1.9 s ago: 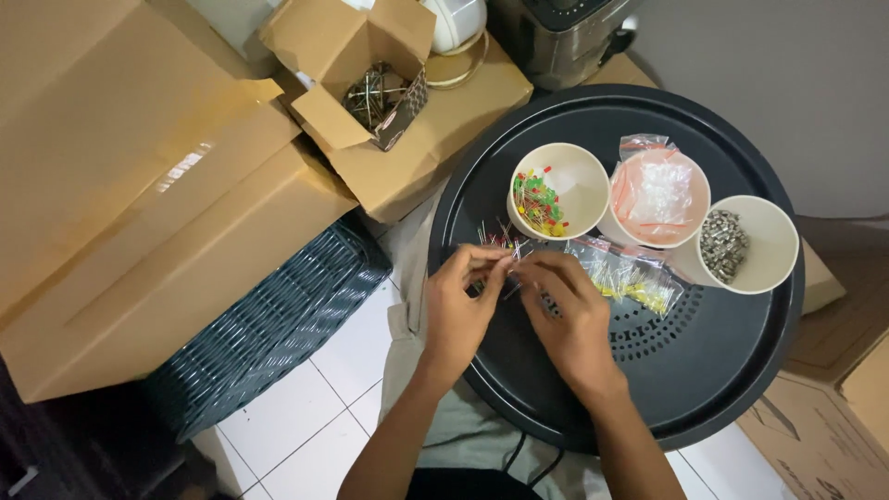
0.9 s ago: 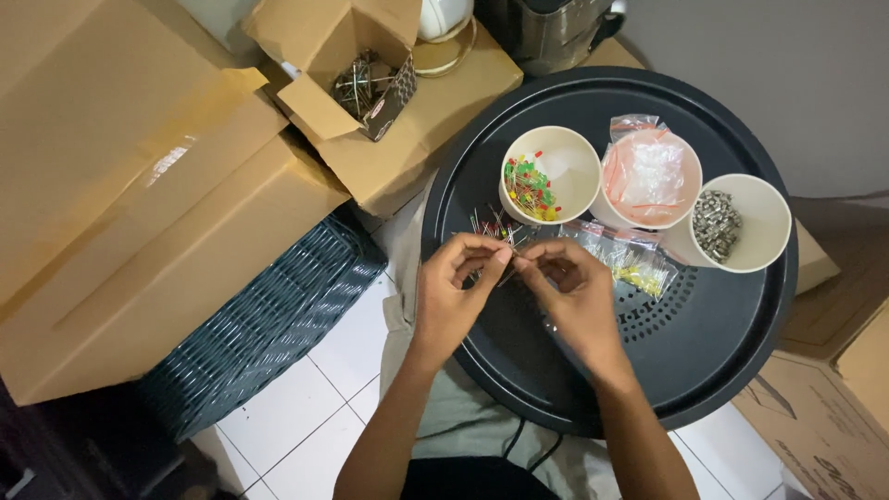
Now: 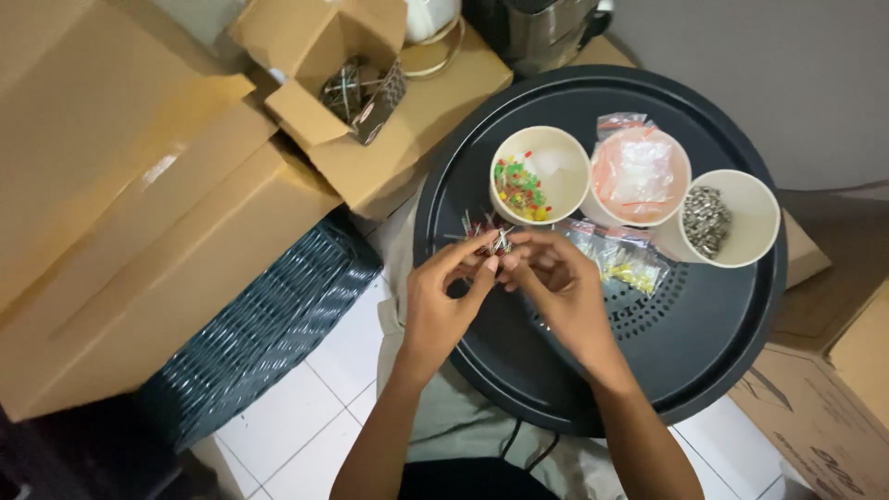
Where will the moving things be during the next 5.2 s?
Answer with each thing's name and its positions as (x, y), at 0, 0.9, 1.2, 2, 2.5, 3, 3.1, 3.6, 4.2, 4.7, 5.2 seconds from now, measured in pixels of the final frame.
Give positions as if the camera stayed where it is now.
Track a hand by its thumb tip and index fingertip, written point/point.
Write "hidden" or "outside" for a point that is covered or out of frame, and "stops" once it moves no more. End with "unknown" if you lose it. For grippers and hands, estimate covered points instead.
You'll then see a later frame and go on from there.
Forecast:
bunch of yellow LEDs: (500, 243) (609, 305) (598, 316) (586, 332) (586, 332) hidden hidden hidden hidden hidden hidden
left hand: (497, 257)/(498, 232) (611, 304)/(619, 293) (602, 307)/(609, 294) (610, 310)/(616, 283) (574, 275)/(573, 239) (467, 226)/(462, 196) (473, 233)/(471, 209) (478, 255)/(484, 227) (484, 264)/(489, 246) stops
right hand: (504, 263)/(508, 236) (623, 303)/(628, 282) (613, 315)/(610, 298) (640, 302)/(630, 287) (632, 270)/(635, 250) (505, 224)/(493, 215) (503, 231)/(490, 224) (492, 247)/(485, 236) (504, 243)/(495, 235) (503, 251)/(494, 242) (483, 258)/(484, 250)

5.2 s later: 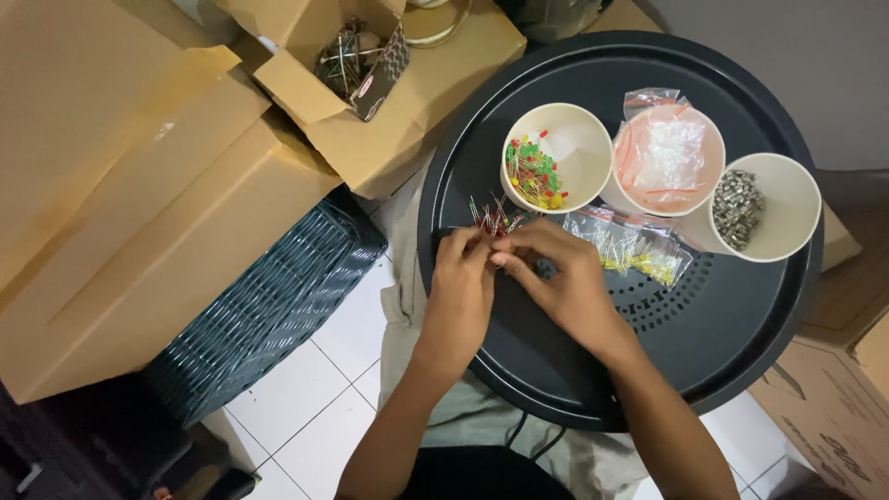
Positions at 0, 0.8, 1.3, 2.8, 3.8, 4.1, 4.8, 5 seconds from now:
bunch of yellow LEDs: hidden hidden hidden (608, 325) (587, 323) stops
left hand: (493, 251)/(498, 235) (495, 242)/(493, 231) (496, 245)/(496, 234) (632, 322)/(647, 305) (612, 319)/(616, 307) (619, 320)/(617, 319) (667, 338)/(667, 312) (731, 293)/(738, 261)
right hand: (491, 253)/(493, 245) (508, 249)/(501, 247) (501, 248)/(499, 242) (649, 315)/(655, 301) (636, 313)/(633, 316) (640, 317)/(639, 322) (698, 324)/(687, 311) (754, 286)/(747, 275)

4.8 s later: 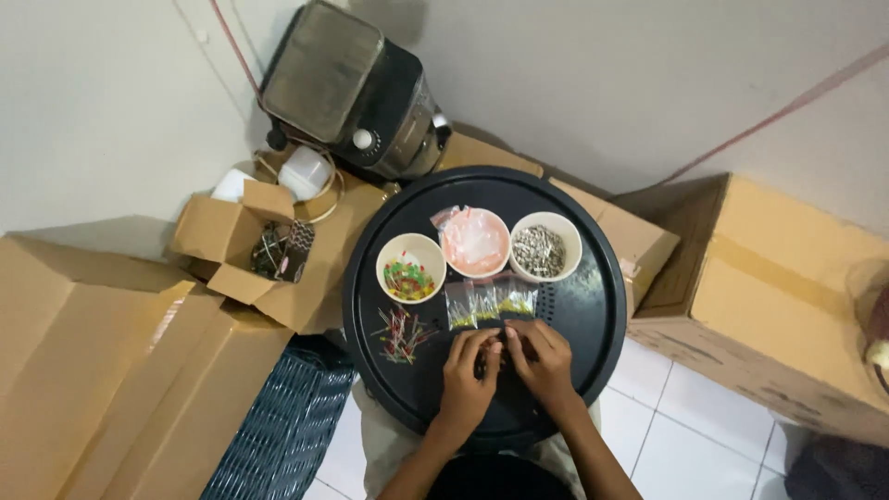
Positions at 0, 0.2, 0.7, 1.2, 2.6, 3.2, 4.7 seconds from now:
small clear zip bag: hidden hidden hidden (486, 239) (488, 321) (484, 317) (488, 326)
left hand: (497, 349)/(498, 332) (498, 309)/(497, 290) (483, 253)/(485, 235) (483, 235)/(485, 228) (499, 347)/(496, 302) (491, 329)/(491, 302) (502, 335)/(490, 306)
right hand: (509, 333)/(505, 327) (512, 300)/(508, 295) (496, 254)/(485, 234) (496, 243)/(489, 232) (491, 327)/(493, 318) (492, 330)/(492, 320) (498, 355)/(496, 349)

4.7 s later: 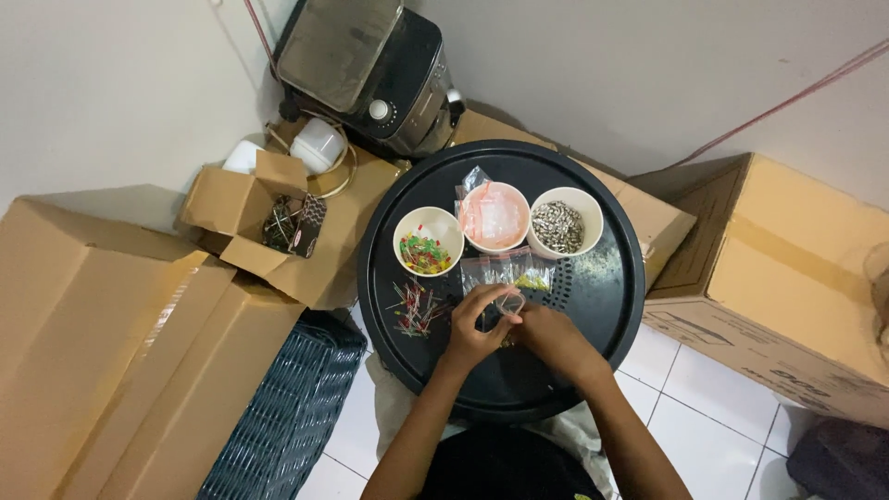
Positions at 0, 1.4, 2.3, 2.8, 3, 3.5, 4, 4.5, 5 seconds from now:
left hand: (523, 314)/(512, 284) (513, 306)/(507, 284) (505, 312)/(493, 280) (514, 313)/(501, 285) (512, 311)/(502, 286) (513, 315)/(501, 286) (519, 320)/(506, 287) stops
right hand: (515, 335)/(512, 330) (512, 296)/(507, 287) (501, 321)/(497, 319) (519, 290)/(515, 282) (505, 300)/(500, 293) (514, 317)/(521, 313) (531, 283)/(534, 265) (523, 297)/(520, 294) (515, 339)/(510, 328)

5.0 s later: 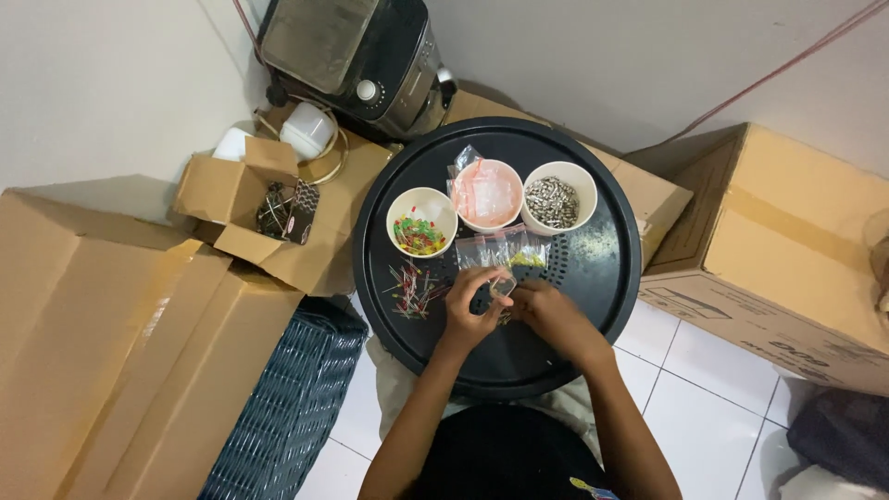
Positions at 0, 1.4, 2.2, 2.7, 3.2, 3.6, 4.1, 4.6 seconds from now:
small clear zip bag: (501, 285) (505, 283) (504, 284) (507, 285) (506, 288) (502, 280) (523, 289) (509, 293)
bunch of yellow LEDs: (506, 317) (506, 317) hidden hidden (511, 316) (528, 280) (532, 271) (514, 288)
left hand: (515, 295)/(503, 267) (516, 294)/(504, 265) (516, 295)/(503, 264) (519, 297)/(509, 265) (517, 298)/(507, 266) (510, 290)/(499, 262) (528, 294)/(526, 270) (517, 296)/(514, 271)
right hand: (511, 315)/(506, 305) (522, 258)/(521, 246) (504, 309)/(500, 299) (506, 309)/(504, 309) (516, 304)/(510, 291) (532, 272)/(533, 261) (543, 264)/(548, 262) (518, 278)/(520, 276)

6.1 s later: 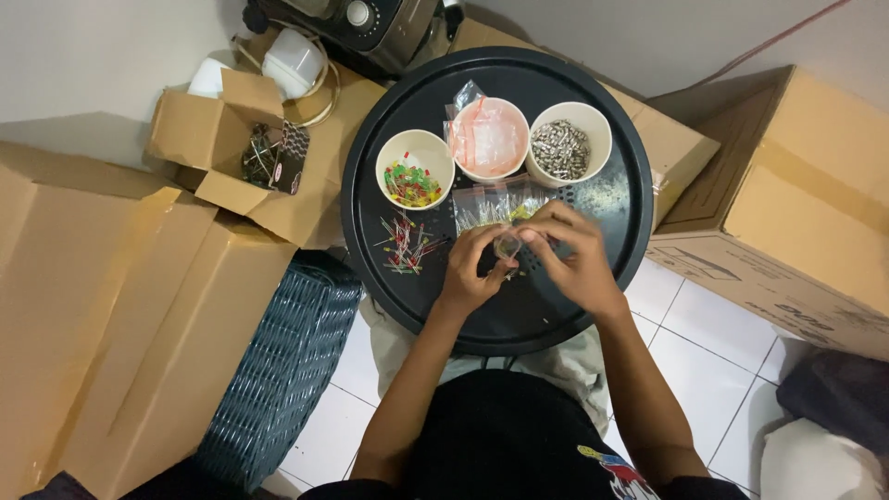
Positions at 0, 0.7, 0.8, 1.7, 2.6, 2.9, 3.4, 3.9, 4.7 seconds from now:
right hand: (522, 230)/(507, 224) (518, 271)/(524, 270) (518, 268)/(524, 269) (519, 243)/(510, 241) (501, 277)/(493, 266) (504, 281)/(506, 277) (509, 274)/(498, 269) (524, 233)/(525, 215) (516, 269)/(528, 281)

